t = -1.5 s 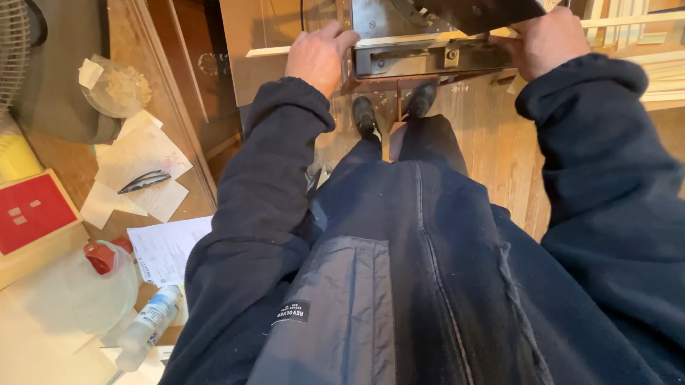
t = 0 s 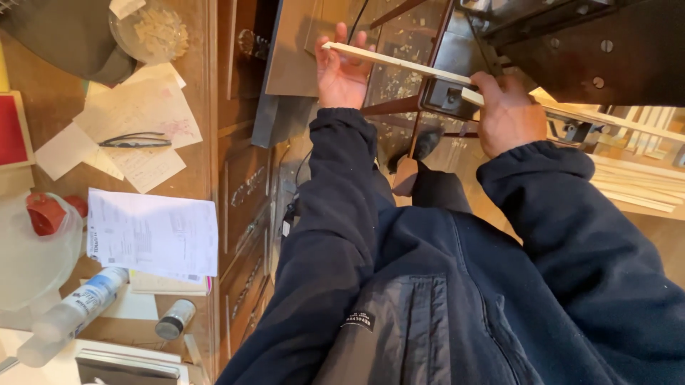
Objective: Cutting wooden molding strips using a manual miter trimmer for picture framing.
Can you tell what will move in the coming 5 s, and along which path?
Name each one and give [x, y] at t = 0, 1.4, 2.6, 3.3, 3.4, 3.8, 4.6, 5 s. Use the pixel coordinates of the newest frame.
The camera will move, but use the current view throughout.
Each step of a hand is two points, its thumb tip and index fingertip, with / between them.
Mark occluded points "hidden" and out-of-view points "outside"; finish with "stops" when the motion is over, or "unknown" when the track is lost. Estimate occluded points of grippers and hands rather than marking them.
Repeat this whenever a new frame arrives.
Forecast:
long wooden molding strip: [449, 77] [451, 76] [458, 73] [468, 74] [465, 74] [465, 75] [474, 80] [480, 75]
short wooden piece: [472, 97] [480, 92] [483, 87] [478, 91] [477, 90] [443, 49] [494, 68] [503, 77]
left hand: [328, 54]/[324, 40] [333, 56]/[329, 41] [320, 56]/[320, 40] [485, 110]/[478, 106] [487, 99]/[482, 98] [453, 49]/[450, 45] [470, 61]/[474, 58] [476, 68]/[474, 61]
right hand: [489, 106]/[476, 80] [488, 100]/[477, 77] [492, 98]/[490, 65] [480, 100]/[491, 68] [481, 101]/[490, 70] [480, 102]/[489, 74] [490, 100]/[489, 79] [492, 96]/[494, 76]

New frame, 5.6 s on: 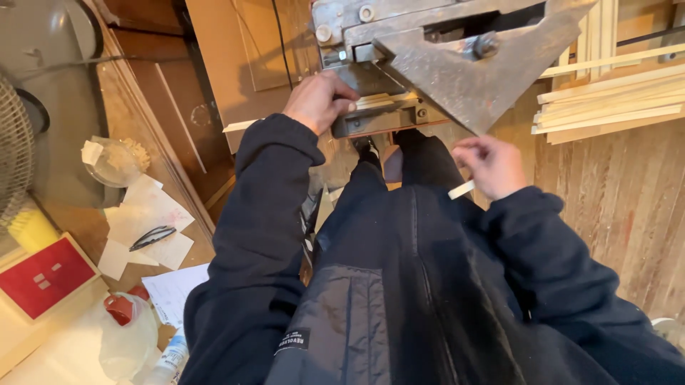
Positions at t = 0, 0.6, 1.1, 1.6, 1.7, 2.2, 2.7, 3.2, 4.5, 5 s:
short wooden piece: [462, 189] [545, 116] [540, 113] [536, 121] [534, 122] [529, 122] [521, 123] [525, 112] [528, 87] hidden
left hand: [350, 105]/[351, 95] [352, 107]/[354, 97] [351, 108]/[353, 102] [352, 108]/[354, 100] [352, 108]/[354, 100] [352, 109]/[354, 100] [352, 109]/[354, 100] [359, 104]/[361, 96] [364, 104]/[365, 95] [366, 102]/[367, 93]
right hand: [459, 151]/[459, 147] [574, 75]/[548, 87] [548, 79]/[544, 86] [544, 85]/[533, 85] [544, 85]/[535, 83] [530, 89]/[523, 84] [528, 91]/[519, 83] [542, 74]/[534, 92] [509, 89]/[515, 73] [482, 75]/[484, 55]

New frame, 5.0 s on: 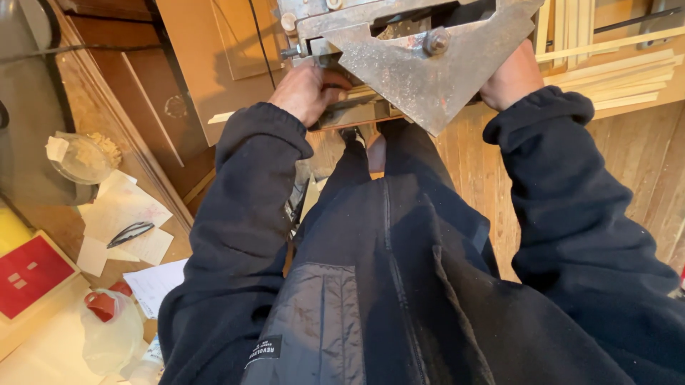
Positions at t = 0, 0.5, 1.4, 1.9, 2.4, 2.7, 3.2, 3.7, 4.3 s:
long wooden molding strip: [364, 93] [363, 92] [351, 96] [349, 97] [353, 96] [340, 103] [337, 105] [344, 99] [355, 89]
right hand: [460, 63]/[461, 42] [455, 76]/[448, 48] [452, 78]/[446, 53] [448, 80]/[445, 58] [441, 75]/[446, 60] [440, 81]/[445, 54] [441, 81]/[444, 62] [433, 80]/[441, 64] [438, 79]/[440, 57]

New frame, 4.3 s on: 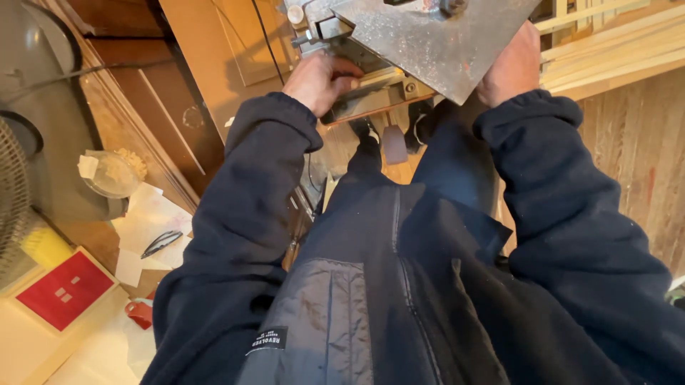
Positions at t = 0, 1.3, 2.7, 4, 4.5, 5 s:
right hand: [466, 56]/[467, 32] [467, 54]/[469, 42] [464, 60]/[478, 49] [463, 67]/[476, 48] [466, 66]/[479, 48] [467, 66]/[484, 46]

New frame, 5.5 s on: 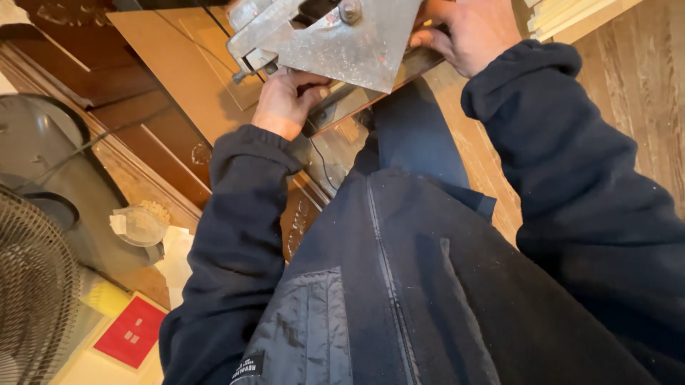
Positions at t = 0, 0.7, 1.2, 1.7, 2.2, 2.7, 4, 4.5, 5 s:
long wooden molding strip: [338, 87] [338, 92] [341, 79] [333, 103] [327, 107] [330, 104] [328, 100] [340, 97] [330, 91]
left hand: [322, 92]/[323, 80] [322, 92]/[322, 82] [320, 89]/[321, 79] [313, 105]/[316, 95] [313, 109]/[316, 99] [316, 108]/[317, 96] [313, 108]/[315, 95] [313, 104]/[315, 95] [303, 102]/[304, 93]
right hand: [419, 40]/[429, 26] [414, 42]/[418, 23] [431, 32]/[429, 18] [376, 67]/[374, 41] [367, 84]/[356, 61] [364, 86]/[351, 58] [418, 59]/[418, 36] [409, 55]/[405, 36] [421, 51]/[423, 37]

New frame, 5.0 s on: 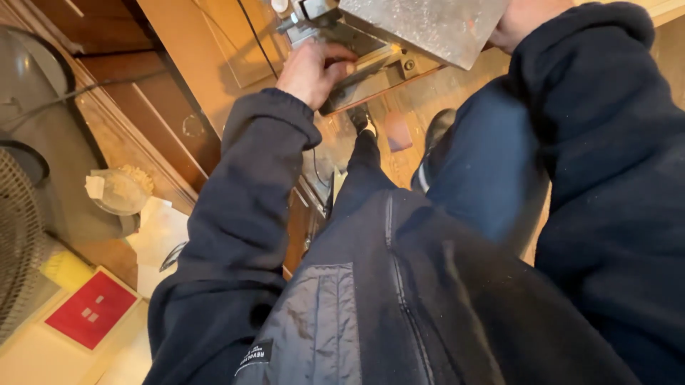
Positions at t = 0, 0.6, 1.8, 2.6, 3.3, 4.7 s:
long wooden molding strip: [375, 58] [373, 56] [369, 56] [451, 15] [446, 18] [372, 54]
right hand: [475, 26]/[477, 13] [467, 25]/[463, 6] [467, 23]/outside [475, 17]/outside [470, 18]/outside unknown

